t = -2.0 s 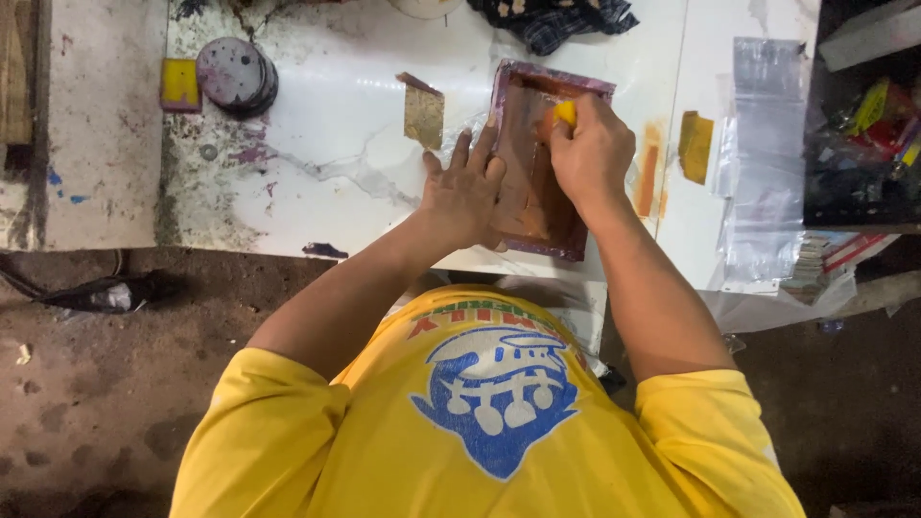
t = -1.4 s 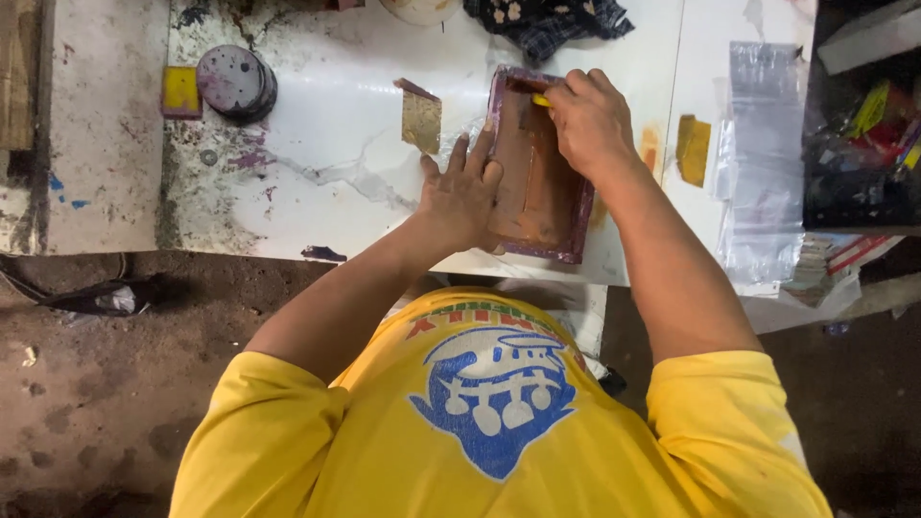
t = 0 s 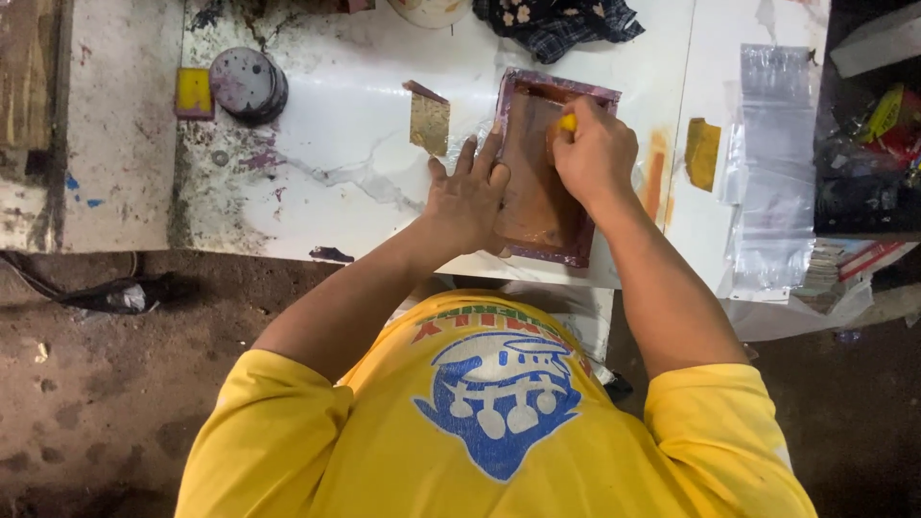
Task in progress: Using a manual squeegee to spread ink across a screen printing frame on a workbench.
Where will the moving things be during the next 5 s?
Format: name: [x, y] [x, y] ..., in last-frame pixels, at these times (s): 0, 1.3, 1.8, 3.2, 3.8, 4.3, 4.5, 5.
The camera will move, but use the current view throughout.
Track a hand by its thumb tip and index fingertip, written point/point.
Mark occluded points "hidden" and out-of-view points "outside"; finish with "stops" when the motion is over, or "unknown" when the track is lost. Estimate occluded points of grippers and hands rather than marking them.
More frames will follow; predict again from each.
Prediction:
yellow squeegee with orange ink: [566, 125] [533, 224] [587, 124] [551, 119] [536, 211] [569, 164] [581, 117] [569, 107]
right hand: [563, 129]/[567, 115] [545, 233]/[554, 237] [605, 117]/[599, 105] [567, 117]/[560, 123] [544, 220]/[554, 225] [579, 159]/[586, 139] [588, 114]/[595, 96] [571, 112]/[578, 96]

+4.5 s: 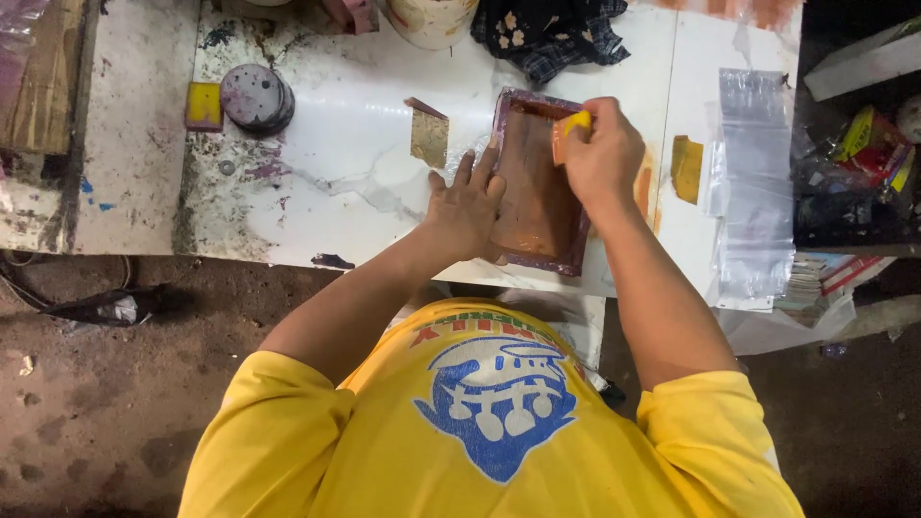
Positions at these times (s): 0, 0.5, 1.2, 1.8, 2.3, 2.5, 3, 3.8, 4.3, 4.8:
yellow squeegee with orange ink: [571, 131] [561, 122] [558, 120] [547, 212] [571, 164] [564, 124] [552, 110] [528, 236] [566, 162] [546, 123]
right hand: [579, 129]/[585, 112] [562, 127]/[569, 112] [580, 118]/[579, 130] [555, 222]/[560, 229] [574, 160]/[583, 154] [570, 123]/[577, 130] [575, 111]/[571, 115] [534, 245]/[540, 246] [574, 159]/[571, 153] [563, 124]/[560, 135]

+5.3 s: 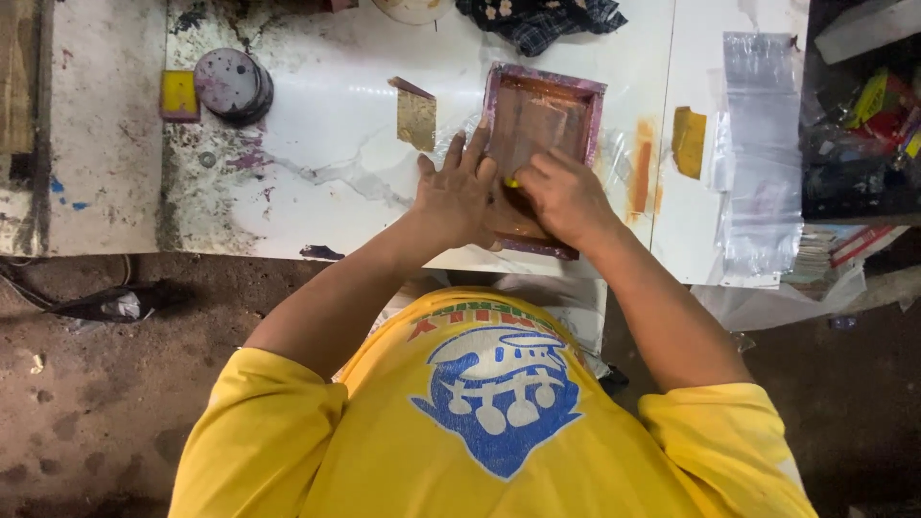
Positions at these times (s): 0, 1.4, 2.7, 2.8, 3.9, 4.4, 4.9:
yellow squeegee with orange ink: [514, 181] [559, 103] [540, 177] [538, 194] [562, 103] [559, 99] [521, 88]
right hand: [519, 183]/[528, 191] [555, 101]/[565, 95] [550, 188]/[558, 192] [548, 207]/[554, 210] [566, 106]/[568, 96] [557, 100]/[563, 89] [531, 91]/[529, 73]

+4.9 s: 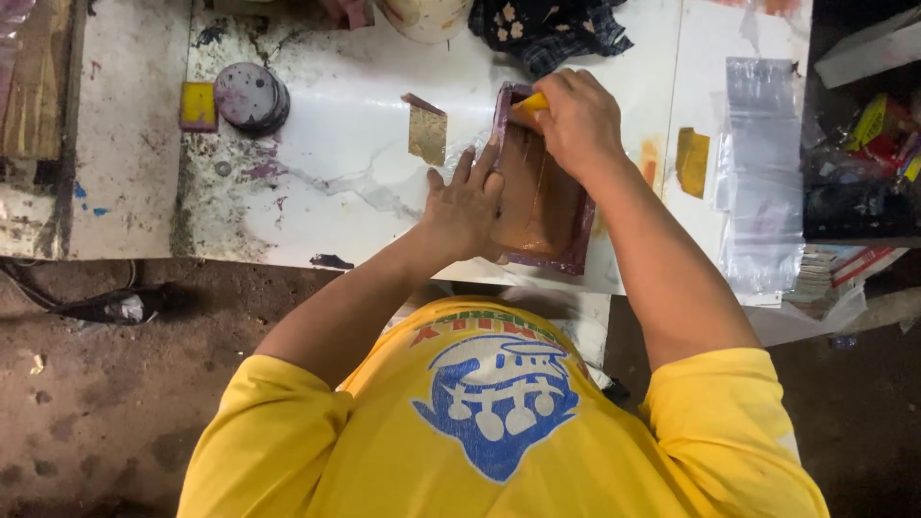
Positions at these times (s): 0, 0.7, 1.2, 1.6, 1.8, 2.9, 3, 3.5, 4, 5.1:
yellow squeegee with orange ink: [531, 107] [513, 123] [507, 243] [549, 187] [576, 136] [540, 168] [536, 196] [526, 250] [557, 247] [557, 247]
left hand: [505, 262]/[495, 186] [506, 266]/[491, 183] [505, 265]/[494, 182] [504, 262]/[493, 184] [503, 267]/[497, 186] [507, 259]/[493, 187] [506, 259]/[492, 188] [505, 255]/[494, 186] [467, 217]/[435, 158] [513, 165]/[489, 154]
right hand: [540, 110]/[539, 93] [520, 123]/[519, 130] [510, 243]/[525, 246] [555, 199]/[546, 194] [585, 125]/[585, 133] [542, 173]/[551, 181] [545, 204]/[548, 207] [534, 264]/[537, 258] [655, 243]/[672, 226] [653, 227]/[658, 217]

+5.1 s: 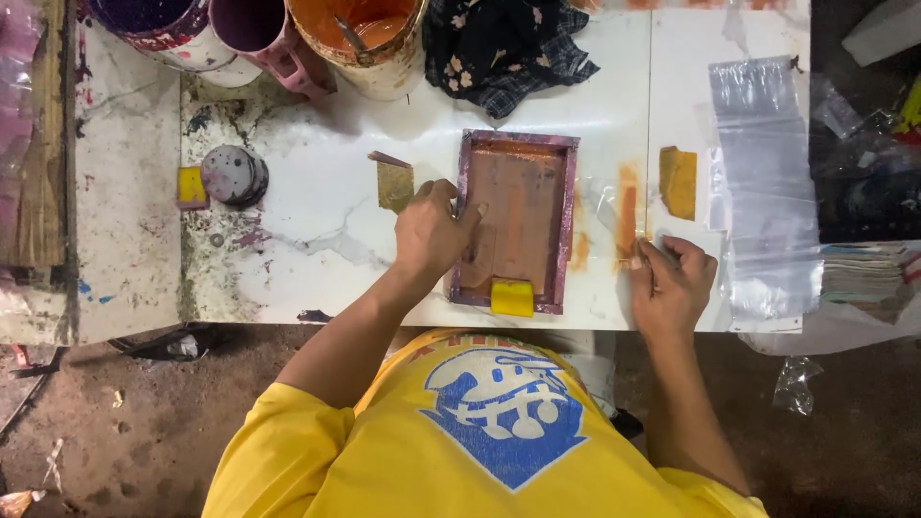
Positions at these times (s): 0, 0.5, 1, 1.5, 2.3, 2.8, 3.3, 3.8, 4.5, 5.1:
yellow squeegee with orange ink: [512, 296] [512, 296] [512, 296] [512, 296] [424, 305] [434, 326] [434, 321] [422, 307] [426, 304] [407, 302]
purple-edged screen printing frame: [514, 220] [514, 220] [512, 220] [512, 220] [409, 218] [431, 231] [432, 230] [415, 224] [418, 224] [391, 220]
left hand: [475, 210]/[454, 199] [468, 213]/[452, 204] [471, 217]/[451, 214] [464, 216]/[449, 212] [355, 227]/[348, 223] [376, 234]/[374, 228] [378, 234]/[375, 225] [362, 229]/[358, 221] [371, 227]/[361, 222] [353, 228]/[343, 222]
right hand: [636, 256]/[642, 245] [635, 258]/[645, 244] [637, 257]/[642, 244] [633, 259]/[641, 244] [645, 262]/[659, 241] [607, 281]/[610, 267] [520, 311]/[516, 292] [525, 281]/[536, 256] [515, 276]/[523, 258] [483, 286]/[482, 258]

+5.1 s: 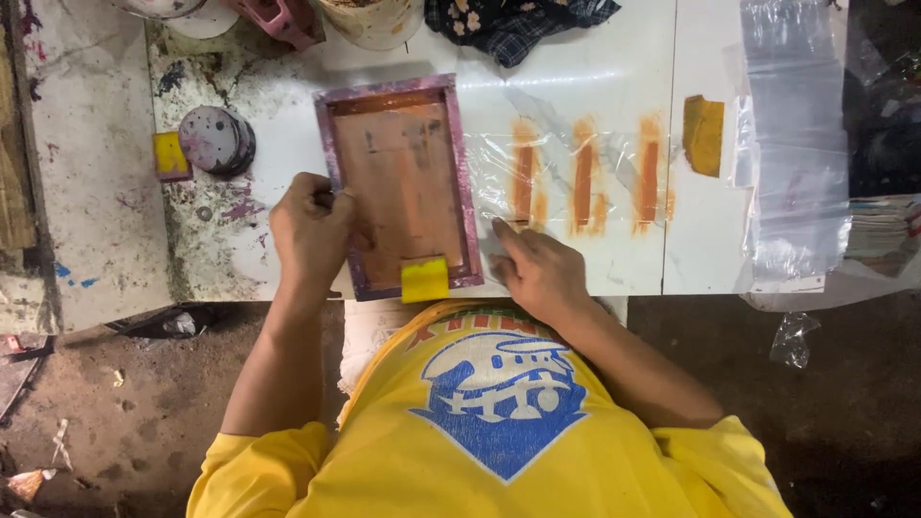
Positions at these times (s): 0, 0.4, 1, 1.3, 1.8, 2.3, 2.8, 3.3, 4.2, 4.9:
yellow squeegee with orange ink: [424, 279] [421, 283] [474, 277] [474, 279] [476, 269] [477, 265] [465, 263] stops
purple-edged screen printing frame: [399, 189] [396, 193] [472, 190] [474, 192] [475, 183] [474, 179] [459, 177] [466, 174] stops
left hand: [357, 198]/[344, 192] [344, 199]/[332, 193] [409, 191]/[399, 184] [411, 192]/[401, 181] [413, 180]/[405, 170] [416, 175]/[405, 166] [401, 178]/[392, 171] [407, 171]/[399, 161] stops
right hand: [497, 258]/[496, 227] [484, 265]/[489, 234] [536, 273]/[532, 252] [535, 278]/[533, 259] [534, 276]/[533, 252] [535, 277]/[535, 253] [526, 283]/[525, 256] [527, 282]/[526, 255] [521, 278]/[520, 247] [521, 276]/[521, 246]

